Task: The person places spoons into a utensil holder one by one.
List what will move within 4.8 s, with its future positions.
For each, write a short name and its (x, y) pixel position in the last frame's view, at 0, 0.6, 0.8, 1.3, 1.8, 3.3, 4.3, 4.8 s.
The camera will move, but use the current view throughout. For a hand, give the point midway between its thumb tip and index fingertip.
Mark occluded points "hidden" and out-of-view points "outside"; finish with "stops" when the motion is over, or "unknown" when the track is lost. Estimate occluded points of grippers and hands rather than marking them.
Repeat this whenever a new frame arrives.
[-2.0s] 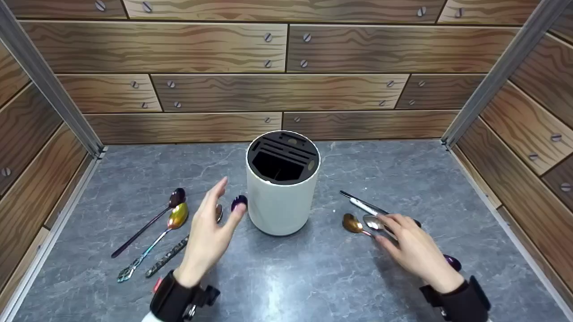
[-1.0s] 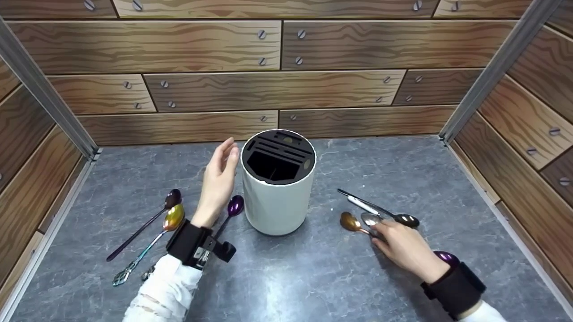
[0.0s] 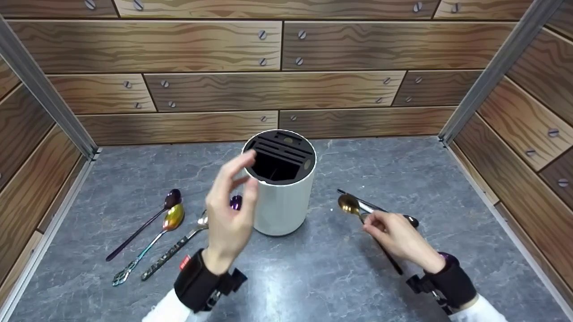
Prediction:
copper spoon: (370, 231) (358, 210) (356, 206) (354, 193) (349, 184) (322, 124) (295, 159) (294, 158)
left hand: (262, 173) (308, 207) (322, 217) (334, 227) (325, 221) (258, 149) stops
right hand: (369, 231) (363, 211) (363, 207) (356, 202) (352, 188) (334, 125) (305, 162) (304, 172)

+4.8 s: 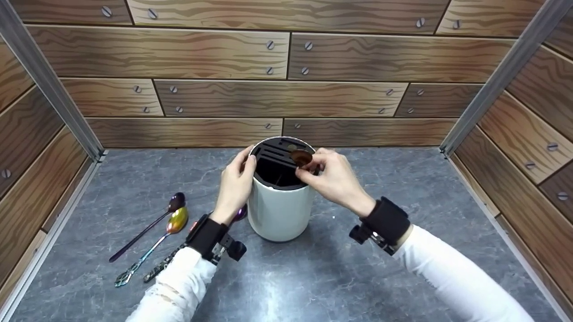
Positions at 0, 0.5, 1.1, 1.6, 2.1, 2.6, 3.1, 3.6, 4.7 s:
copper spoon: (299, 165) (300, 165) (298, 163) (276, 165) stops
pink-handled spoon: (396, 240) (396, 240) (396, 240) (396, 240) (396, 240) (396, 240) (396, 240) (405, 247) (411, 221)
left hand: (263, 155) (264, 155) (264, 156) (261, 155) (250, 162) (237, 189) (241, 202) (248, 197) (251, 200)
right hand: (308, 178) (310, 175) (309, 171) (332, 175) (370, 201) (394, 229) (410, 255) (413, 266) (393, 245)

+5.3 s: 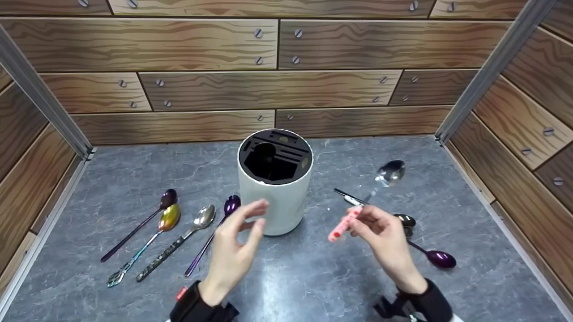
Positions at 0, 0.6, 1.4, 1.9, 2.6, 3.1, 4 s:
pink-handled spoon: (365, 202) (333, 202) (333, 206) (330, 198) (332, 146) (310, 142) (291, 159)
left hand: (273, 215) (308, 229) (307, 228) (306, 226) (242, 163) (252, 158) (253, 157)
right hand: (354, 221) (324, 219) (339, 208) (343, 197) (342, 148) (321, 143) (300, 160)

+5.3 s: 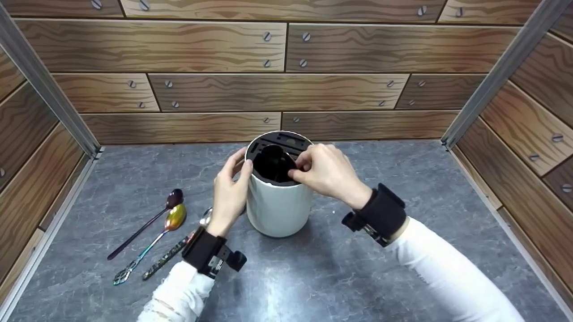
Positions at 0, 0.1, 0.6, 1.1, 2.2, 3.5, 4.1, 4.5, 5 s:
pink-handled spoon: (289, 166) (288, 168) (274, 167) stops
white-handled spoon: (375, 215) (375, 215) (375, 215) (375, 215) (367, 209) (378, 219) (372, 210) (368, 207) (350, 214)
left hand: (258, 159) (258, 159) (259, 159) (258, 160) (257, 161) (258, 160) (258, 160) (250, 154) (284, 187)
right hand: (302, 178) (301, 177) (326, 164) (359, 186) (374, 213) (388, 225) (379, 218) (373, 216) (357, 222)

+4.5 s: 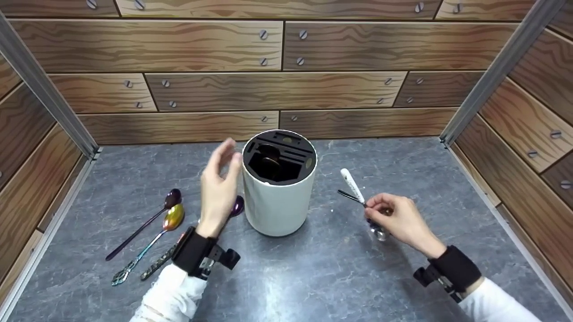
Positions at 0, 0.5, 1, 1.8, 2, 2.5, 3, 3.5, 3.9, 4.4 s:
white-handled spoon: (365, 206) (347, 212) (334, 220) (318, 202) (316, 196) (326, 199) (333, 192) (332, 152) (318, 145) (303, 156)
left hand: (247, 153) (281, 186) (317, 209) (293, 207) (285, 204) (293, 208) (300, 212) (248, 178) (245, 159) (257, 159)
right hand: (371, 214) (355, 220) (342, 225) (371, 197) (379, 193) (347, 202) (350, 189) (348, 150) (332, 143) (312, 151)

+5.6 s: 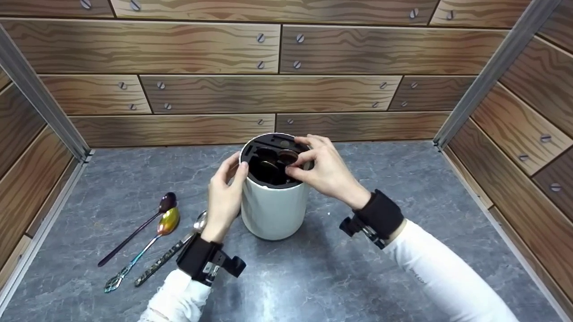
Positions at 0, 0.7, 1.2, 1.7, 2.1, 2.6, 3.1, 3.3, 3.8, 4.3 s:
white-handled spoon: (288, 164) (272, 167) stops
purple spoon: (419, 249) (419, 249) (419, 249) (419, 249) (419, 249) (419, 249) (409, 243) (408, 242) (407, 240) (391, 232)
left hand: (254, 162) (254, 163) (254, 163) (252, 163) (242, 169) (234, 204) (261, 226) (273, 231) (291, 238) (299, 238)
right hand: (299, 177) (308, 169) (338, 167) (361, 181) (374, 203) (392, 237) (401, 250) (405, 249) (402, 245) (380, 238)

